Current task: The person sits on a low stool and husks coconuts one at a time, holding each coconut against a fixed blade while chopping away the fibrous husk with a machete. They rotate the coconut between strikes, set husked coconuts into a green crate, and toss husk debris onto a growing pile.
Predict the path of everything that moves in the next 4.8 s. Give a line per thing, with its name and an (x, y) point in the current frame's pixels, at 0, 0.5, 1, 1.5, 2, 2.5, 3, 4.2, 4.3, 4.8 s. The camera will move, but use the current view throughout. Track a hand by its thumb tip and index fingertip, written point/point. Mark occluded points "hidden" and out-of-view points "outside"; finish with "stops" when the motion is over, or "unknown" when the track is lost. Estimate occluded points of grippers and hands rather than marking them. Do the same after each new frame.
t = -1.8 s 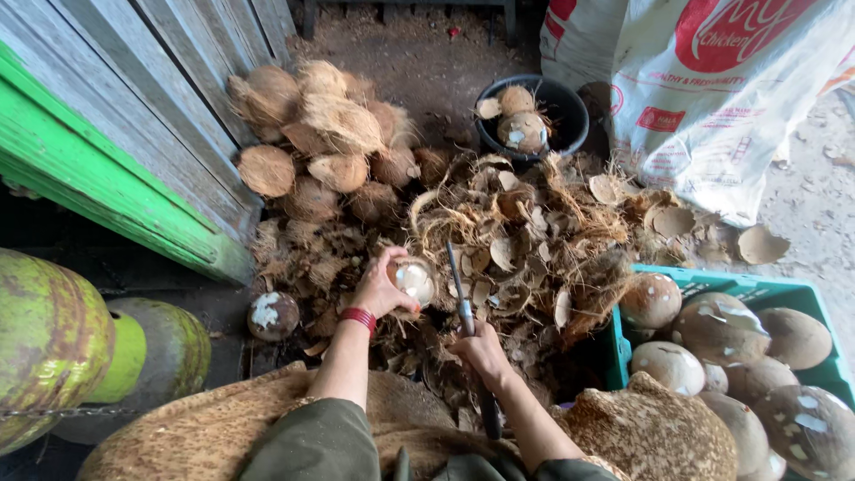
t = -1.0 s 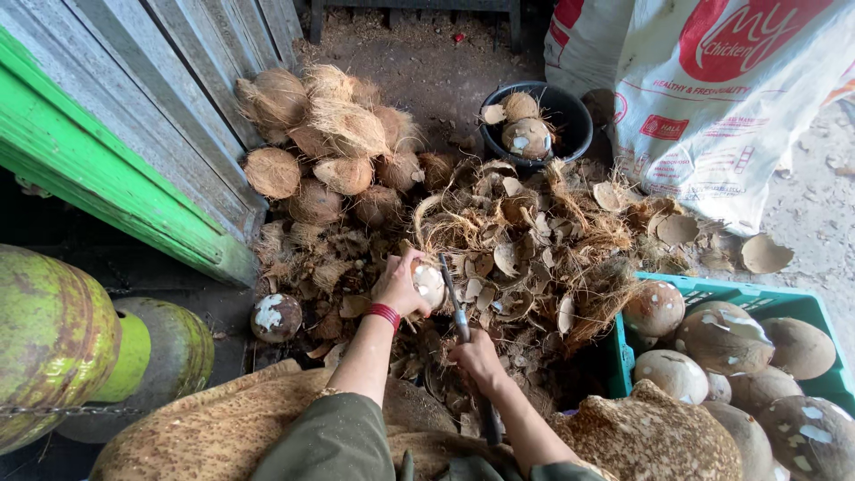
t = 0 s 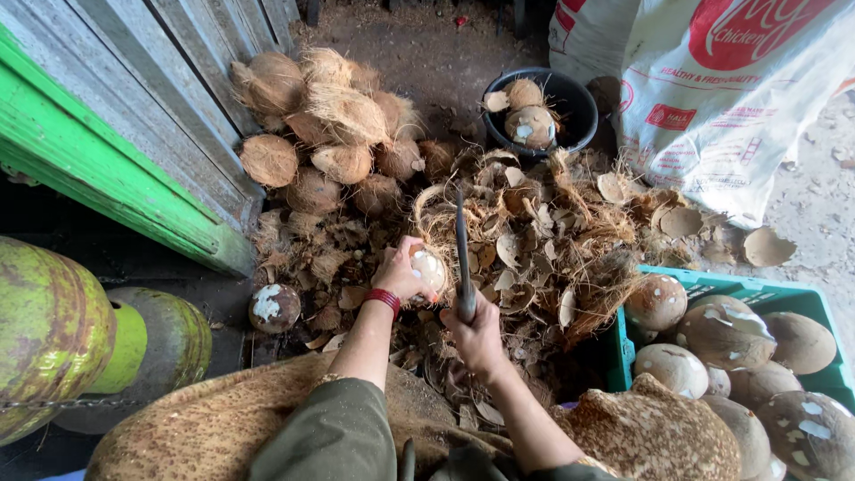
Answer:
partly shelled coconut: (425, 273) (422, 276) (414, 280) (423, 276) (421, 284) (425, 276) (448, 269) (429, 277) stops
machete: (466, 291) (478, 282) (454, 322) (465, 321) (473, 298) (464, 317) (499, 294) (471, 323) stops
left hand: (432, 303)/(418, 245) (427, 309)/(413, 248) (426, 301)/(400, 252) (436, 306)/(417, 248) (432, 312)/(411, 256) (440, 298)/(408, 250) (456, 296)/(445, 243) (440, 307)/(418, 241) (440, 308)/(425, 248) (442, 305)/(432, 250)
right hand: (450, 321)/(461, 323) (445, 324)/(454, 325) (446, 348)/(449, 342) (454, 351)/(454, 348) (457, 331)/(463, 334) (455, 337)/(457, 334) (475, 325)/(482, 322) (458, 350)/(466, 345) (456, 348)/(465, 345) (461, 335)/(462, 328)

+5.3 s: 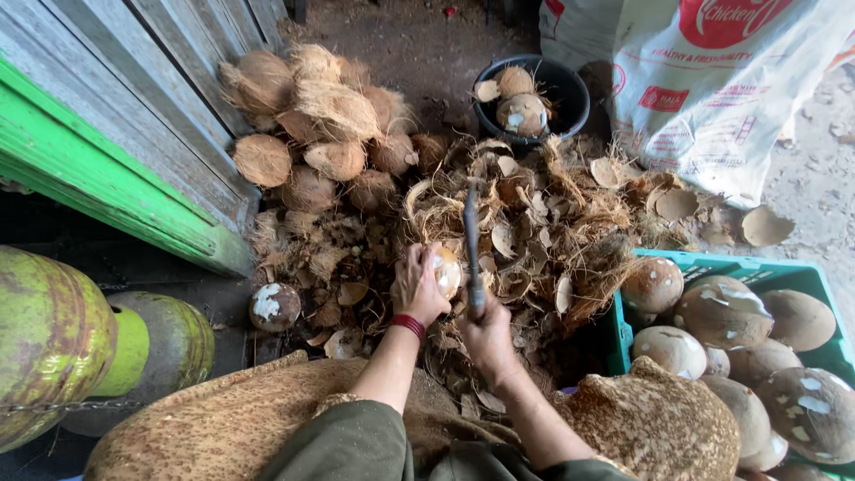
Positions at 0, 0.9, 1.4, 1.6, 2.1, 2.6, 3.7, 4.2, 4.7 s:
partly shelled coconut: (442, 273) (432, 275) (434, 273) (413, 269) (420, 268) stops
machete: (477, 291) (463, 318) (466, 314) (480, 317) (469, 300) (464, 305) (462, 307) (469, 304) (475, 307)
left hand: (444, 304)/(435, 247) (429, 299)/(433, 253) (425, 298)/(431, 245) (429, 294)/(409, 245) (433, 293)/(414, 241) (427, 301)/(413, 243) (429, 298)/(413, 239) (431, 299)/(420, 236) (421, 301)/(425, 242)
right hand: (469, 323)/(472, 317) (448, 344)/(455, 335) (459, 342)/(463, 331) (462, 339)/(470, 336) (451, 332)/(461, 328) (450, 332)/(457, 329) (449, 329)/(456, 332) (451, 325)/(460, 323) (457, 330)/(464, 322)

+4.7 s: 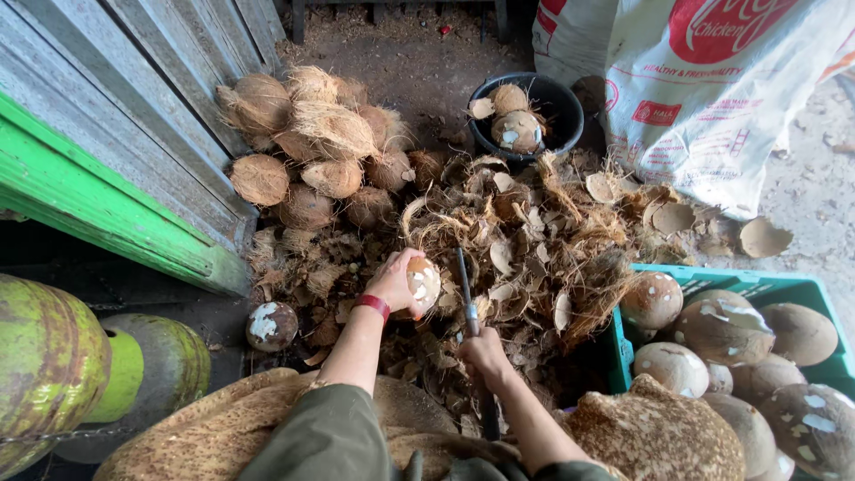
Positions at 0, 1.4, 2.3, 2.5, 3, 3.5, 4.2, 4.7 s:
partly shelled coconut: (419, 285) (415, 287) (414, 286) (411, 283) (411, 285) (428, 291) (400, 283) (422, 290)
machete: (473, 325) (474, 291) (451, 322) (452, 319) (481, 291) (462, 322) (472, 322) (471, 285)
left hand: (419, 319)/(422, 258) (421, 314)/(409, 259) (427, 313)/(403, 259) (426, 311)/(404, 258) (429, 306)/(394, 258) (432, 306)/(418, 248) (421, 298)/(380, 260) (434, 314)/(406, 267)
right hand: (456, 348)/(462, 340) (455, 326)/(460, 326) (453, 342)/(449, 336) (437, 348)/(445, 341) (454, 325)/(463, 325) (446, 345)/(454, 340) (453, 346)/(451, 353) (452, 325)/(459, 327)

